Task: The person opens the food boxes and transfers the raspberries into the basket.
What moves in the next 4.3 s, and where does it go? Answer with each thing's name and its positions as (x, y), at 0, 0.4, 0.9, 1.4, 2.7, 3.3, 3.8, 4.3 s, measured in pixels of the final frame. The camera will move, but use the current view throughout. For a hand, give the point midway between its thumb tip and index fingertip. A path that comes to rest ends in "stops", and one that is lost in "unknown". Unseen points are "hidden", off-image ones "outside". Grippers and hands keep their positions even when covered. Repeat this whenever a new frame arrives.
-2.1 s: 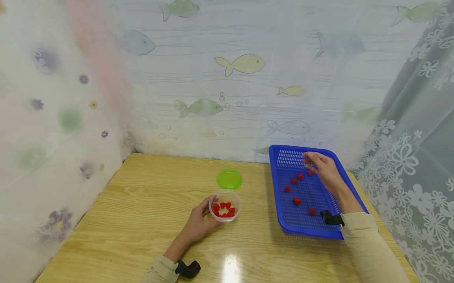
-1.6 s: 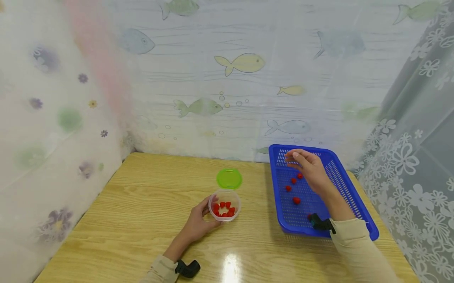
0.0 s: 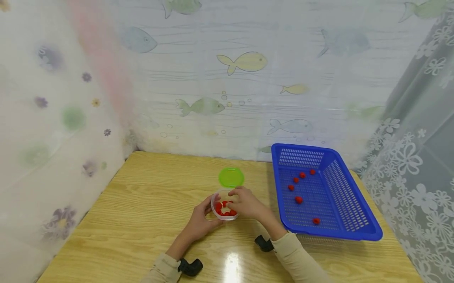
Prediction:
red raspberry: (219, 206) (219, 206) (219, 206) (219, 206) (218, 198) (228, 190) (233, 185) (250, 175)
right hand: (226, 201) (223, 205) (224, 207) (221, 207) (219, 201) (225, 193) (231, 187) (248, 175)

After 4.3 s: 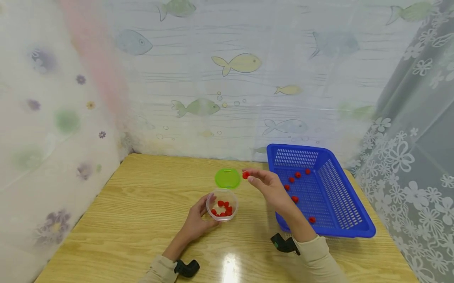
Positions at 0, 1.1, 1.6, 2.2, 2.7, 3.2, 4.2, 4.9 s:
red raspberry: (245, 175) (313, 155) (316, 152) (310, 152) (308, 152) (298, 196) stops
right hand: (243, 175) (309, 158) (312, 154) (309, 154) (308, 155) (307, 153) (232, 187) (222, 212)

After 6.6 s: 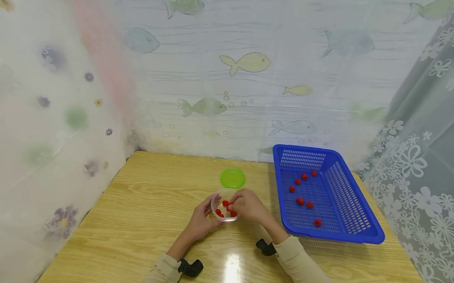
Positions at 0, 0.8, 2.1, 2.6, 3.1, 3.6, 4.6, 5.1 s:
red raspberry: (230, 208) (245, 188) (302, 153) (309, 152) (307, 153) (308, 153) (308, 224) (308, 224)
right hand: (229, 207) (245, 187) (300, 155) (308, 153) stops

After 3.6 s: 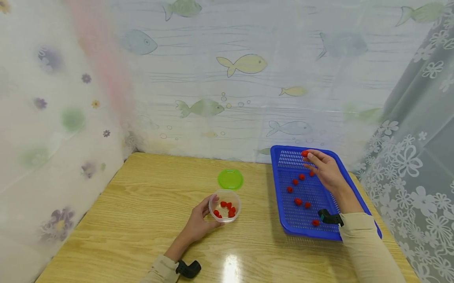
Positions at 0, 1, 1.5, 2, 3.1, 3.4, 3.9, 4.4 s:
red raspberry: (305, 153) (305, 224) stops
right hand: (304, 154) (306, 154) (307, 155) (293, 159) (230, 200) (224, 207) (221, 215) (218, 212)

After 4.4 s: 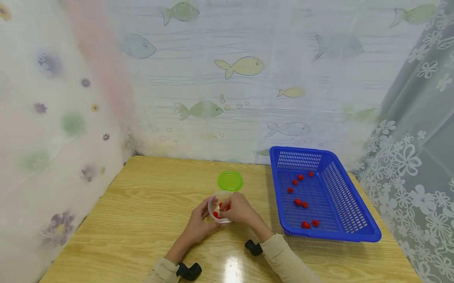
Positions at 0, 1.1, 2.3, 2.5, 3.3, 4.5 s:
red raspberry: hidden hidden (228, 207) (228, 205) (226, 200) (229, 194)
right hand: (219, 214) (226, 216) (223, 211) (223, 209) (224, 201) (227, 193)

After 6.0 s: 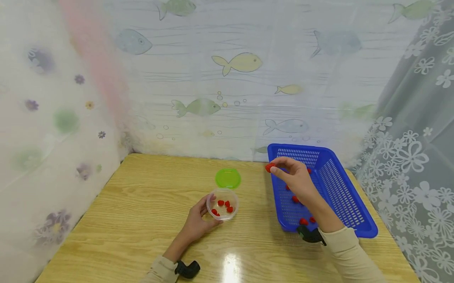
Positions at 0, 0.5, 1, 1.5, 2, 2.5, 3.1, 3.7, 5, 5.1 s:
red raspberry: (270, 167) (283, 160) (295, 154) (298, 153) (298, 155) (276, 167) stops
right hand: (268, 167) (282, 159) (294, 153) (296, 153) (298, 152) (298, 150) (271, 160) (237, 181) (218, 203) (218, 203)

